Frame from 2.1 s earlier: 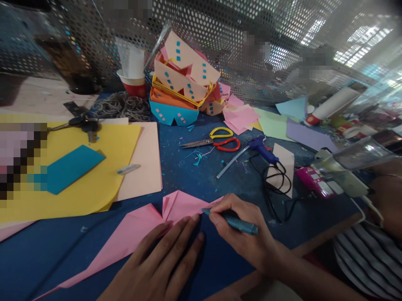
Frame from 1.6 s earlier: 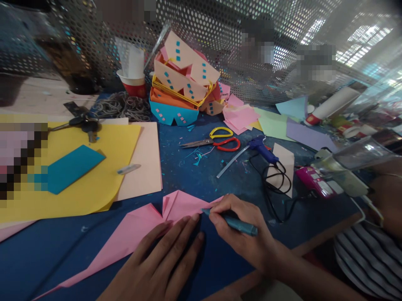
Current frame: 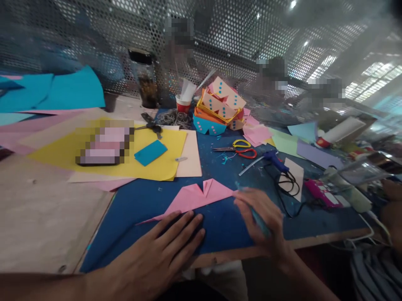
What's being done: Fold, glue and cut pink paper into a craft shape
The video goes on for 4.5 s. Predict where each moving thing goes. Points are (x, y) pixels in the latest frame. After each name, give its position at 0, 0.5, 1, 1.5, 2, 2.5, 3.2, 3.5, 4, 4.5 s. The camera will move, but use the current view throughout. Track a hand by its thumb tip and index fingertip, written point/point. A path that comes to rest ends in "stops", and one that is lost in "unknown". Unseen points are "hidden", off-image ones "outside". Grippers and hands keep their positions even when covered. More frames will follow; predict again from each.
folded pink paper: (199, 197) (193, 192) (194, 194) (193, 194) (193, 194) (194, 194) (195, 194) (197, 197) stops
teal pen: (254, 214) (202, 212) (199, 218) (200, 218) (199, 218) (200, 219) (208, 225) (214, 207) (229, 153) (211, 161)
left hand: (191, 263)/(204, 235) (185, 266)/(200, 246) (185, 269)/(198, 250) (186, 271)/(197, 252) (186, 270)/(197, 252) (187, 269)/(197, 252) (187, 271)/(198, 250) (192, 278)/(195, 245) (179, 157)/(179, 159) (186, 155)/(185, 156)
right hand: (239, 204)/(232, 198) (186, 205)/(184, 211) (183, 213)/(181, 217) (183, 212)/(184, 218) (183, 213)/(184, 218) (184, 212)/(185, 218) (191, 215)/(187, 218) (202, 207)/(195, 196) (223, 149)/(218, 151) (214, 153)/(207, 160)

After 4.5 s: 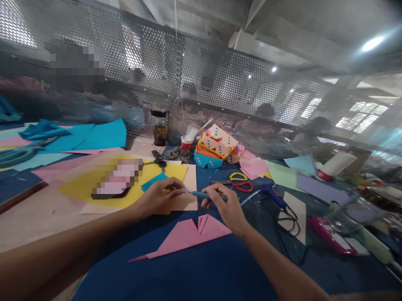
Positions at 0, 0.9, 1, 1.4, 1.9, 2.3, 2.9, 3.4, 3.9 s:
teal pen: (206, 196) (204, 200) (205, 199) (205, 202) (205, 204) (206, 205) (190, 183) (186, 185) (186, 185)
clear pen cap: (183, 191) (186, 198) (188, 200) (190, 203) (190, 203) (191, 204) (182, 193) (175, 185) (175, 185)
left hand: (185, 189)/(184, 190) (188, 197)/(188, 199) (189, 199)/(188, 201) (189, 203)/(186, 205) (190, 201)/(187, 205) (193, 203)/(190, 206) (187, 195)/(186, 195) (190, 223)/(190, 223) (191, 223)/(188, 225)
right hand: (208, 188)/(202, 194) (205, 194)/(201, 200) (207, 191)/(203, 200) (206, 195)/(203, 202) (206, 197)/(203, 204) (206, 196)/(204, 205) (219, 207)/(219, 213) (212, 217)/(213, 220) (203, 212)/(205, 215)

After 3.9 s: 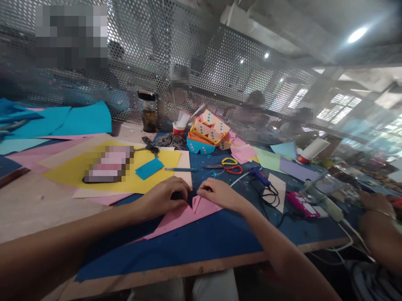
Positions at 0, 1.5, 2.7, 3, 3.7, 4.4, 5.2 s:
folded pink paper: (190, 213) (190, 184) (193, 182) (195, 184) (200, 187) stops
left hand: (186, 201)/(184, 203) (187, 181)/(183, 178) (188, 194)/(186, 189) (188, 199)/(188, 191) (193, 212)/(203, 206) (196, 212)/(203, 208) (199, 211)/(203, 207)
right hand: (198, 192)/(199, 195) (194, 181)/(196, 187) (204, 200)/(201, 196) (208, 202)/(203, 199) (208, 208)/(204, 208) (212, 211)/(207, 209) (207, 213)/(205, 209)

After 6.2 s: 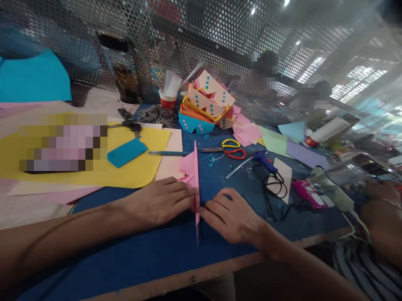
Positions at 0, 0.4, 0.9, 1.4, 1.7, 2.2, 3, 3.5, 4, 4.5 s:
left hand: (186, 202)/(194, 202) (188, 202)/(192, 202) (192, 205)/(193, 204) (192, 204)/(192, 204) (191, 205)/(194, 203) (192, 208)/(196, 203) stops
right hand: (208, 213)/(200, 210) (204, 216)/(200, 212) (204, 213)/(201, 211) (199, 213)/(199, 207) (200, 214)/(199, 208) (205, 213)/(200, 207) (203, 207)/(201, 208) (199, 201)/(204, 203) (197, 196)/(205, 203) (194, 195)/(202, 201)

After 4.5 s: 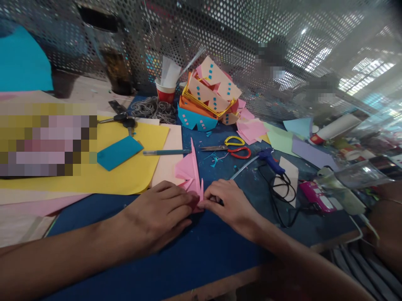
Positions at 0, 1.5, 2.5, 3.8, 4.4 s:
red and yellow scissors: (227, 148) (227, 148) (227, 148) (225, 148) (239, 159)
left hand: (191, 217)/(198, 210) (189, 217)/(199, 208) (184, 218)/(198, 210) (186, 220)/(200, 209) (182, 212)/(200, 206)
right hand: (196, 201)/(204, 207) (200, 199)/(206, 200) (201, 203)/(205, 203) (231, 150)/(231, 143) (246, 153)/(248, 145)

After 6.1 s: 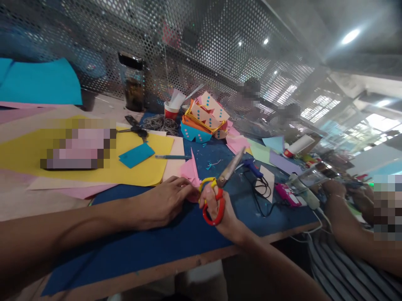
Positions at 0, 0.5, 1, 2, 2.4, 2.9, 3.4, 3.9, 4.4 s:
red and yellow scissors: (220, 183) (221, 183) (220, 184) (214, 185) (228, 182) (230, 181) (227, 182) (221, 182) (224, 183)
right hand: (209, 184)/(205, 205) (211, 185)/(207, 204) (209, 186)/(204, 206) (200, 187)/(196, 209) (208, 185)/(205, 204) (212, 183)/(206, 203) (208, 185)/(203, 204) (202, 186)/(198, 207) (211, 184)/(207, 204)

